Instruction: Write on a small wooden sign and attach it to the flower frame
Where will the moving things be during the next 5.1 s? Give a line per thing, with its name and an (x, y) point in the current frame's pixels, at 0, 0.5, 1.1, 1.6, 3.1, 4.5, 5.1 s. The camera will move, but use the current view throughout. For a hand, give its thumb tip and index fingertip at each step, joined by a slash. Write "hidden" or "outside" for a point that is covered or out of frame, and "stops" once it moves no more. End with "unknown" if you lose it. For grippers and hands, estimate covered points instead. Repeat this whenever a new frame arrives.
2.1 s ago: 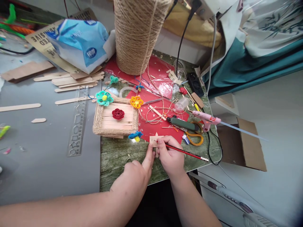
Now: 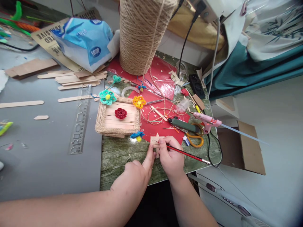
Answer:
red and black pencil: (185, 153) (184, 152) (184, 153) (184, 152) (192, 152) (185, 154) (185, 154)
right hand: (161, 140)/(160, 146) (161, 140)/(160, 146) (160, 140)/(159, 145) (160, 140)/(159, 146) (167, 140)/(166, 141) (165, 141)/(162, 144) (165, 141)/(161, 145)

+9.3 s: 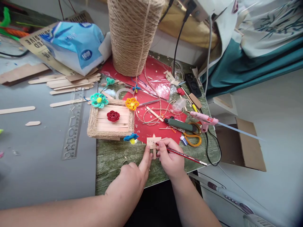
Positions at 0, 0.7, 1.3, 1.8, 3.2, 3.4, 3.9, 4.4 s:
red and black pencil: (181, 154) (182, 153) (187, 153) (190, 154) (181, 149) (179, 146) stops
left hand: (134, 174)/(150, 158) (133, 174)/(150, 157) (150, 187)/(152, 155) (149, 180)/(156, 157) (143, 186)/(155, 156) stops
right hand: (160, 143)/(157, 146) (161, 141)/(159, 145) (174, 138)/(170, 137) (173, 139)/(169, 137) (160, 143)/(163, 146) (162, 140)/(162, 146) stops

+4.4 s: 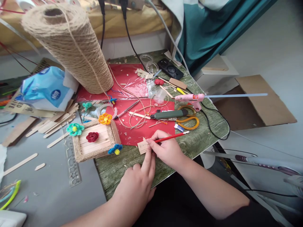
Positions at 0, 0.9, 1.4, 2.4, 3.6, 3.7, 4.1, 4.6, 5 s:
red and black pencil: (168, 138) (169, 138) (168, 137) (169, 138) (169, 138) (169, 138) (169, 139) (183, 126) (177, 127)
right hand: (148, 139)/(151, 145) (148, 139)/(152, 144) (147, 139)/(151, 145) (148, 139)/(153, 144) (148, 138)/(153, 145) (148, 138)/(153, 145) (148, 138)/(153, 145) (159, 128)/(163, 132) (157, 126)/(161, 132)

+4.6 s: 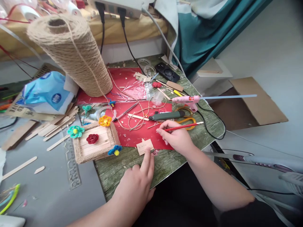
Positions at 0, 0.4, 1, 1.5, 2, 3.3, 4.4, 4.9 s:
red and black pencil: (180, 127) (175, 128) (175, 128) (177, 125) (167, 139) stops
right hand: (157, 129)/(161, 133) (155, 128)/(160, 133) (156, 126)/(161, 132) (157, 126)/(162, 131) (148, 140)/(152, 146) stops

